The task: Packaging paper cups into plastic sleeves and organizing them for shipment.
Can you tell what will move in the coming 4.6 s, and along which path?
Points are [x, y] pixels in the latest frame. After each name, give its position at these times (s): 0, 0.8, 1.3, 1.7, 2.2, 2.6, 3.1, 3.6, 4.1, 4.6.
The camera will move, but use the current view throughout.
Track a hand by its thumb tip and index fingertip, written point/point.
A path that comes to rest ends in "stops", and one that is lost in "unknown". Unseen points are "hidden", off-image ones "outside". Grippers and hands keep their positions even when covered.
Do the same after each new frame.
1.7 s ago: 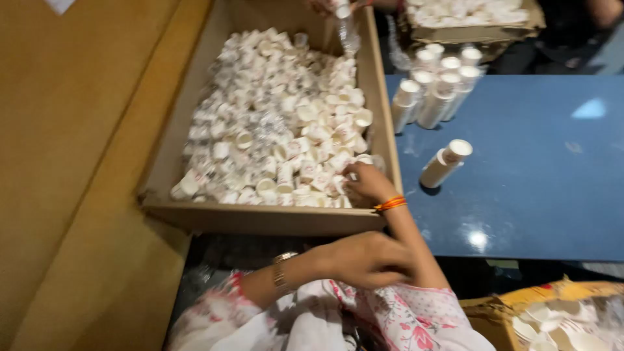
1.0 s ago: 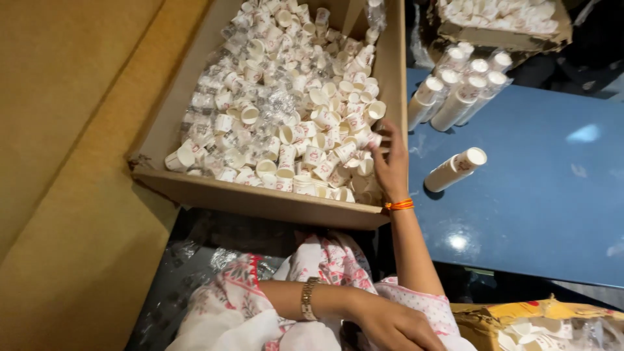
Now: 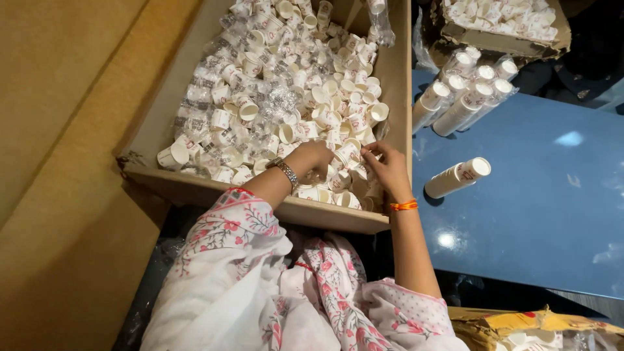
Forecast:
tall stack of paper cups: [371, 156] [373, 145] [368, 146] [368, 152] [364, 161] [357, 156] [362, 157] [359, 164] [354, 174] [349, 182]
left hand: [317, 181]/[327, 165] [351, 155]/[375, 130] [359, 141]/[359, 120] [367, 155]/[369, 130] [345, 152]/[346, 136] [350, 164]/[348, 141] [341, 157]/[339, 145] [334, 184]/[320, 174] [330, 169]/[333, 161] [330, 185]/[330, 169]
right hand: [359, 152]/[361, 150] [384, 138]/[380, 132] [369, 147]/[375, 137] [360, 161]/[365, 139] [355, 168]/[364, 149] [352, 165]/[362, 148] [355, 164]/[362, 146] [357, 164]/[361, 151] [348, 178]/[351, 162] [348, 195]/[346, 172]

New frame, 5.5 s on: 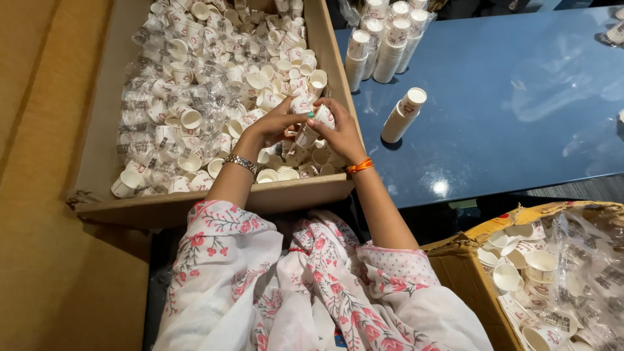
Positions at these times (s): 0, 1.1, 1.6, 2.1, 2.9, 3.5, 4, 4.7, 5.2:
tall stack of paper cups: [323, 119] [322, 119] [310, 127] [307, 130] [309, 126] [306, 131] [316, 121] [312, 127] [312, 134]
left hand: [309, 120]/[303, 95] [318, 115]/[323, 118] outside/[414, 342] outside [296, 95]/[294, 88] [299, 156]/[298, 131] [313, 114]/[310, 109] [303, 144]/[301, 148] [283, 150]/[281, 151]
right hand: [310, 121]/[317, 105] [311, 126]/[317, 98] [298, 130]/[308, 118] [295, 135]/[304, 122] [296, 134]/[306, 113] [298, 140]/[305, 117] [303, 130]/[317, 99] [304, 133]/[309, 117] [303, 142]/[308, 125]

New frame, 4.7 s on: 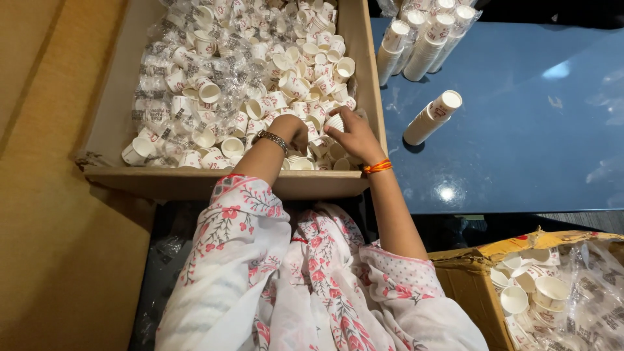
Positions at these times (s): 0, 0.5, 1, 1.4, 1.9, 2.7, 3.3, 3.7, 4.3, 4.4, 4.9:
tall stack of paper cups: [334, 124] [332, 130] [333, 121] [326, 112] [331, 125] [332, 126] [330, 124] [341, 115] [330, 132] [329, 132] [337, 124]
left hand: [320, 139]/[316, 143] [296, 141]/[294, 143] [318, 118]/[313, 110] [316, 107]/[312, 105] [318, 122]/[317, 134] [320, 120]/[322, 131] [329, 100]/[345, 85] [327, 90]/[328, 77] [309, 162]/[303, 151] [309, 158]/[305, 145] [313, 123]/[309, 115]
right hand: [325, 128]/[333, 113] [322, 138]/[330, 121] [326, 130]/[334, 104] [327, 125]/[334, 99] [324, 133]/[326, 99] [323, 140]/[326, 101] [323, 140]/[332, 103] [331, 126]/[342, 98] [323, 143]/[328, 116] [322, 144]/[326, 117] [328, 137]/[335, 108]

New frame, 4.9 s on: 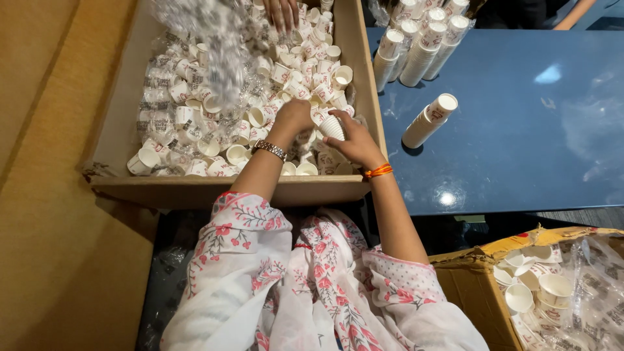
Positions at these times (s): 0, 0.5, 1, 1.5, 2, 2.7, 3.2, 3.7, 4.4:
left hand: [309, 128]/[305, 120] [324, 98]/[320, 89] [331, 99]/[332, 108] [314, 119]/[308, 118] [299, 137]/[293, 124] [316, 99]/[320, 103] [315, 122]/[313, 118] [291, 135]/[282, 124] [296, 164]/[290, 163]
right hand: [325, 141]/[330, 112] [326, 130]/[338, 99] [329, 128]/[342, 94] [325, 132]/[337, 105] [322, 140]/[329, 112] [327, 134]/[338, 108] [325, 140]/[333, 112] [324, 143]/[330, 118] [318, 143]/[323, 118]

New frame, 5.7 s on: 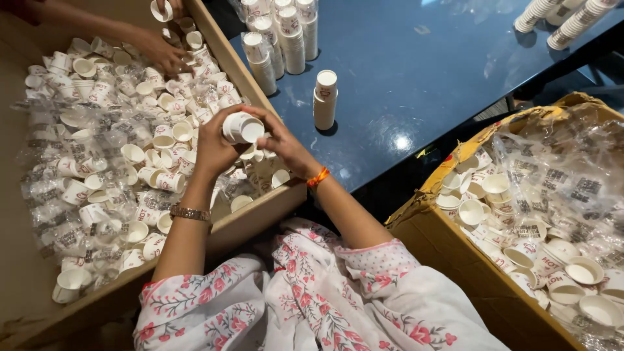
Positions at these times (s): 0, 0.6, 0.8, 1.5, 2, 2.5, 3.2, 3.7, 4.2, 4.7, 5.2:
tall stack of paper cups: [243, 128] [348, 129] [353, 126] [340, 126] stops
short stack of paper cups: hidden hidden hidden hidden hidden [242, 157] [248, 142] [248, 138] [338, 105] [328, 108] [328, 108]
left hand: [251, 146]/[248, 107] [241, 148]/[241, 132] [249, 157]/[250, 141] [252, 167]/[252, 143] [240, 154]/[245, 145] [227, 150]/[233, 132] [224, 126]/[233, 127] [254, 145]/[254, 137] [244, 144]/[236, 139] [237, 148]/[229, 140] [237, 149]/[242, 141]
right hand: [254, 144]/[247, 114] [334, 140]/[350, 127] [342, 141]/[362, 121] [259, 168]/[249, 150] [265, 171]/[257, 166] [242, 172]/[239, 145] [245, 152]/[248, 122] [249, 154]/[252, 127] [338, 113]/[357, 94] [330, 117]/[354, 87] [244, 147]/[249, 143]

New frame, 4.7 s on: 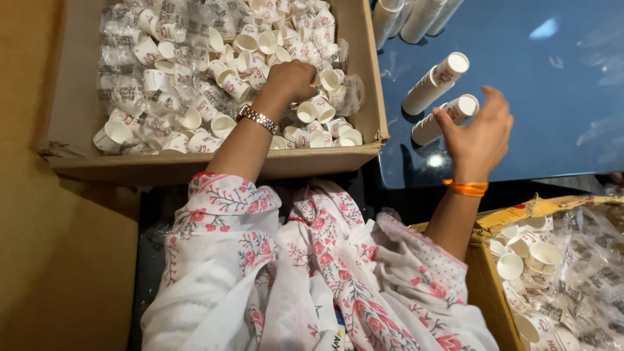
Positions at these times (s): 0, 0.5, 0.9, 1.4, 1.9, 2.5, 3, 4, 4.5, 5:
short stack of paper cups: hidden hidden hidden [349, 77] [342, 74] [396, 89] [487, 89] [465, 94] stops
small white paper cup: hidden hidden hidden hidden hidden hidden hidden [467, 43] [428, 54] [469, 61]
left hand: [312, 94]/[307, 82] [309, 94]/[317, 88] [306, 92]/[314, 86] [327, 102]/[332, 99] [325, 42]/[320, 59] [341, 39]/[370, 87] [343, 70]/[341, 79] [332, 76]/[329, 79] [328, 78]/[324, 77] [315, 63]/[313, 60]
right hand: [434, 113]/[480, 95] [325, 97]/[330, 96] [327, 102]/[329, 91] [336, 82]/[348, 55] [334, 85]/[350, 61] [377, 99]/[423, 70] [478, 87]/[500, 72] [455, 46]/[471, 24] [484, 42]/[480, 38] [467, 57]/[468, 48]

